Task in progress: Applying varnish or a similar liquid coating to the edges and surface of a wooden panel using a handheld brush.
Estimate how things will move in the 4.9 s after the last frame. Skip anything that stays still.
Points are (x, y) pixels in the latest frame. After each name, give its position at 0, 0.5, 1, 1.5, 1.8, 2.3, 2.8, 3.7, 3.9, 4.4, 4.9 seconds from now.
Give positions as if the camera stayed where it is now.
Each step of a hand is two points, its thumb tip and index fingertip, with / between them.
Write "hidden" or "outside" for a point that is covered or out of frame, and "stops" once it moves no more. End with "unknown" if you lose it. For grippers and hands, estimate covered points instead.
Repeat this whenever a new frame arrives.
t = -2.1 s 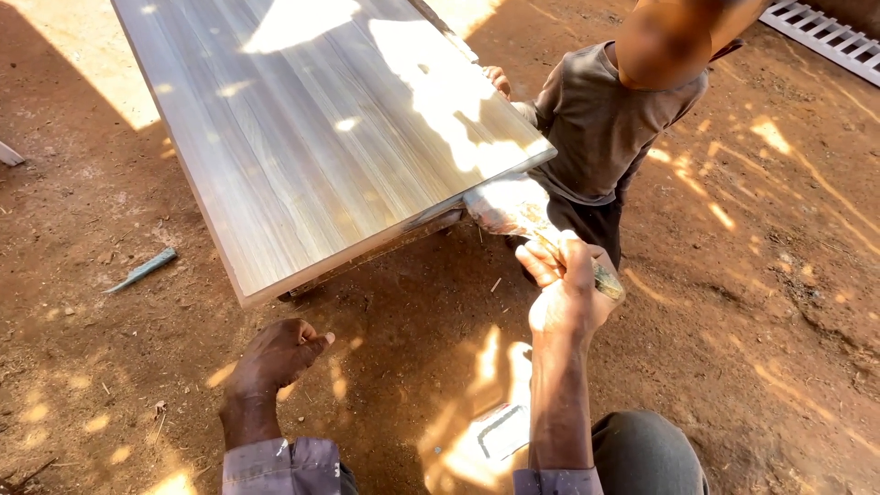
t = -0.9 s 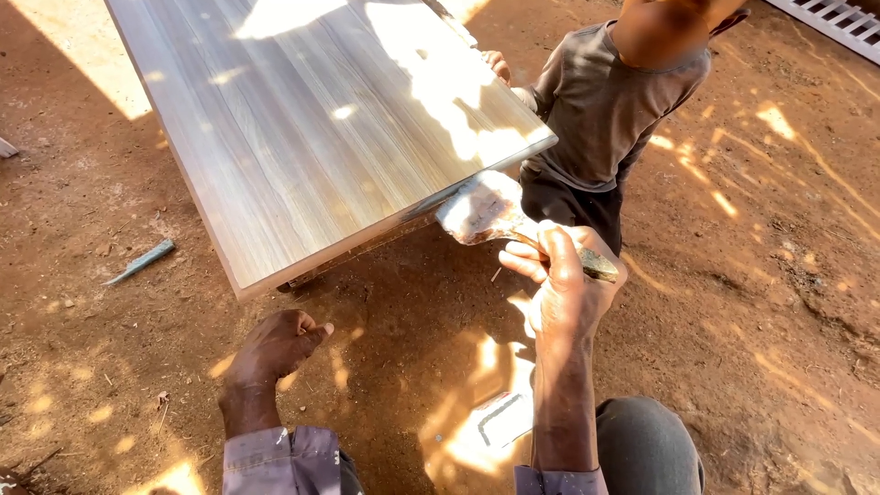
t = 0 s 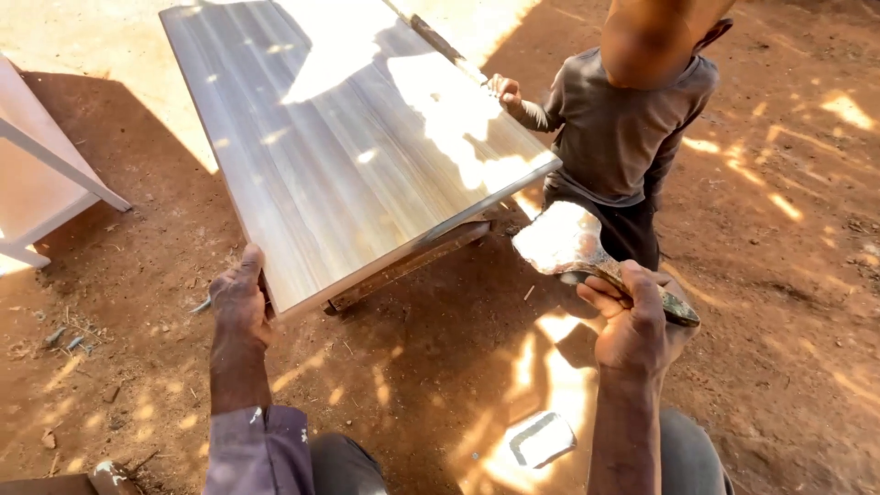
wide paint-stained brush: (595, 261) (629, 269) (715, 253) (672, 244) (643, 225) (618, 212) (569, 238) (486, 299) (514, 294) (472, 349) (564, 448)
light wood-grain panel: (351, 131) (351, 122) (343, 95) (335, 99) (337, 125) stops
left hand: (248, 254)/(261, 269) (290, 263)/(300, 287) (426, 158)/(381, 113) (445, 127)/(393, 68) (500, 114)/(449, 41) (490, 158)/(441, 76) (491, 159)/(443, 75) (487, 160)/(440, 110) (485, 160)/(439, 116) (469, 164)/(424, 144) (465, 171)/(424, 143)
right hand: (627, 268)/(628, 287) (675, 283)/(662, 286) (839, 267)/(745, 266) (692, 243)/(682, 249) (664, 223)/(648, 229) (638, 216)/(622, 221) (582, 240)/(570, 246) (497, 296)/(488, 306) (523, 299)/(515, 307) (480, 354)/(488, 354) (561, 446)/(569, 456)

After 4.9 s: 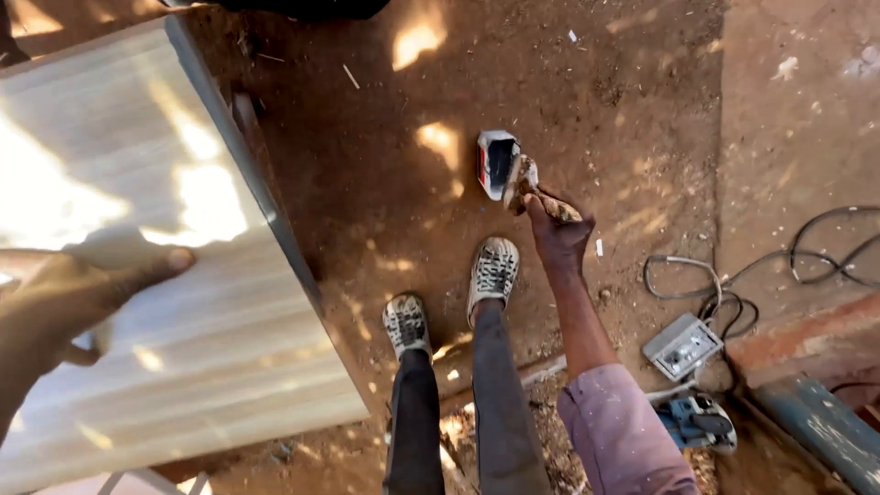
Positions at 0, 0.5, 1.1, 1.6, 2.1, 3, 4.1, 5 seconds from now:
wide paint-stained brush: (532, 193) (500, 162) (506, 168) (536, 185) (553, 230) (390, 308) (415, 334) (387, 294)
left hand: (188, 250)/(107, 272) (173, 257)/(125, 261) (167, 253)/(159, 262) (164, 247)/(168, 259) (191, 256)/(119, 289) (184, 273)/(114, 268) (188, 266)/(103, 275) (185, 262)/(96, 265)
right hand: (531, 197)/(539, 190) (491, 163)/(497, 158) (500, 173)/(505, 163) (540, 189)/(548, 186) (587, 220)/(563, 214) (411, 295)/(396, 285) (428, 321)/(451, 345) (367, 297)/(381, 285)

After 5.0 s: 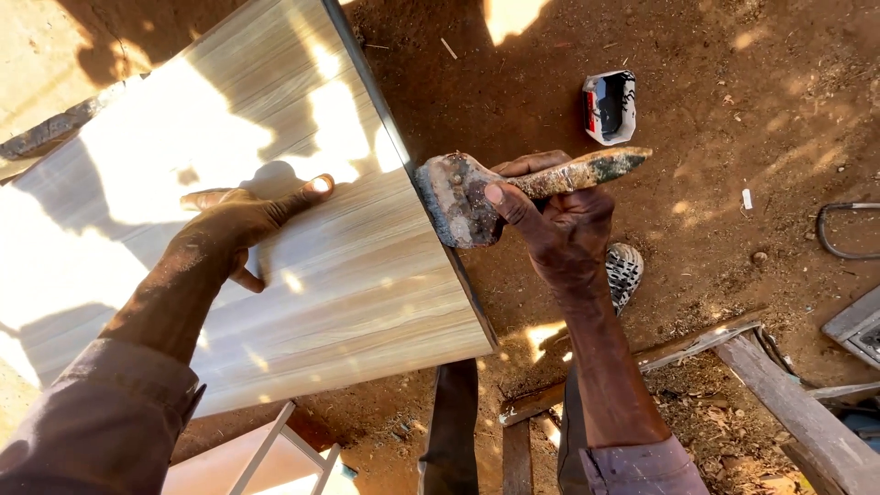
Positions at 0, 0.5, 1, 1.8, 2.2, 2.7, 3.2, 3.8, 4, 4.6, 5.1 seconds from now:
wide paint-stained brush: (512, 190) (515, 248) (511, 178) (485, 205) (509, 260) (540, 325) (558, 301) (552, 342) (555, 359) (552, 404) (528, 303)
left hand: (332, 180)/(265, 203) (330, 181)/(262, 208) (346, 171)/(225, 201) (325, 183)/(217, 194) (332, 187)/(214, 215) (331, 181)/(225, 211) (343, 186)/(270, 205) (332, 192)/(286, 217) (330, 192)/(278, 209) (326, 196)/(271, 215) (330, 192)/(280, 217)
right hand: (492, 193)/(505, 183) (495, 244)/(506, 230) (492, 181)/(506, 171) (459, 200)/(469, 193) (495, 273)/(497, 247) (513, 325)/(530, 318) (550, 322)/(561, 319) (533, 339)/(545, 331) (540, 361)/(551, 348) (535, 407)/(548, 401) (537, 294)/(535, 301)

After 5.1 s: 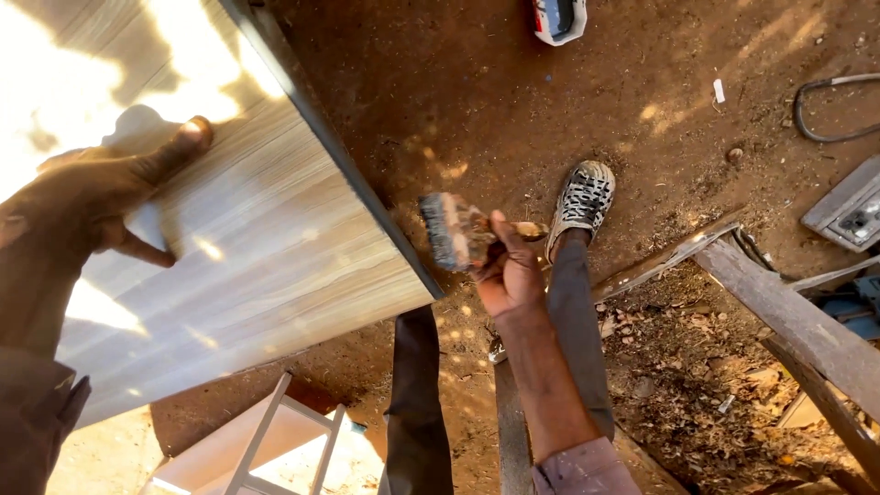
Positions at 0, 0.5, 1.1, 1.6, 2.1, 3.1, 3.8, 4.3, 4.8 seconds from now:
wide paint-stained brush: (484, 231) (509, 265) (466, 186) (506, 245) (505, 258) (437, 152) (505, 282) (465, 187) (388, 31)
left hand: (206, 125)/(170, 170) (204, 121)/(173, 148) (207, 118)/(172, 154) (203, 123)/(168, 162) (193, 125)/(157, 160) (194, 121)/(146, 148) (197, 126)/(102, 152) (191, 127)/(83, 150) (186, 131)/(106, 175)
right hand: (491, 220)/(492, 228) (516, 254)/(522, 263) (452, 166)/(494, 186) (506, 232)/(516, 252) (507, 264)/(524, 295) (421, 149)/(436, 146) (492, 285)/(514, 319) (456, 178)/(468, 206) (371, 7)/(407, 51)

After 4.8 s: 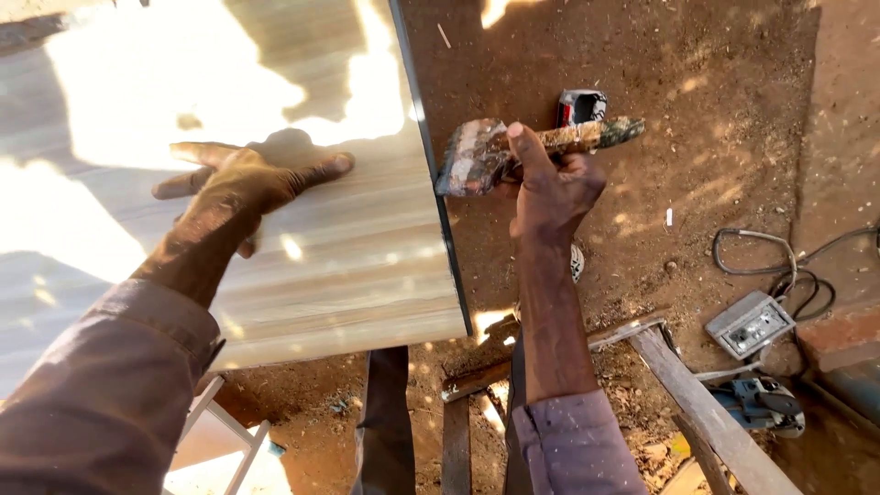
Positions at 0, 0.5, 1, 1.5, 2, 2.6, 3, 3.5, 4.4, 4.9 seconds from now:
wide paint-stained brush: (525, 147) outside outside outside (494, 87) (506, 223) (515, 289) (547, 301) (505, 275) (537, 289)
left hand: (351, 168)/(237, 172) (348, 163)/(239, 160) (348, 151)/(230, 136) (347, 142)/(159, 143) (354, 140)/(163, 141) (355, 165)/(213, 145) (352, 167)/(204, 174) (355, 165)/(233, 155) (361, 161)/(288, 166) (357, 163)/(279, 174)
right hand: (520, 130)/(533, 163) outside/(519, 32) outside outside (493, 63)/(499, 87) (510, 209)/(515, 224) (520, 282)/(521, 286) (554, 296)/(557, 310) (518, 271)/(520, 267) (534, 298)/(540, 292)

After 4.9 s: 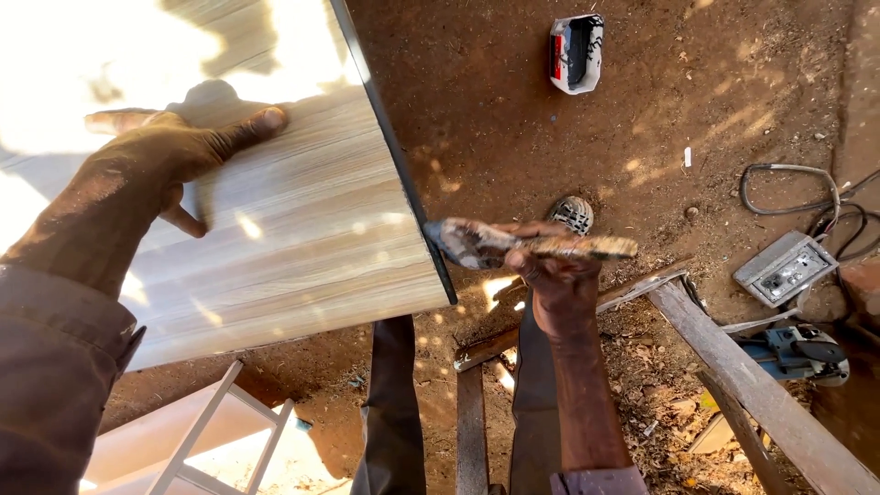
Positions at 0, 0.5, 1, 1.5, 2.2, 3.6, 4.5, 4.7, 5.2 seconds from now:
wide paint-stained brush: (517, 245) (531, 311) (503, 256) (521, 265) (542, 305) (514, 184) (468, 159) (510, 146) (482, 164)
left hand: (286, 114)/(213, 139) (284, 116)/(233, 148) (291, 118)/(225, 139) (286, 115)/(242, 134) (289, 108)/(203, 144) (278, 119)/(164, 123) (279, 100)/(183, 136) (283, 105)/(179, 124) (286, 107)/(158, 121)
right hand: (515, 255)/(520, 248) (534, 316)/(534, 322) (507, 237)/(526, 249) (530, 261)/(532, 276) (545, 296)/(555, 323) (530, 181)/(520, 180) (483, 149)/(474, 149) (529, 137)/(528, 156) (492, 152)/(491, 165)

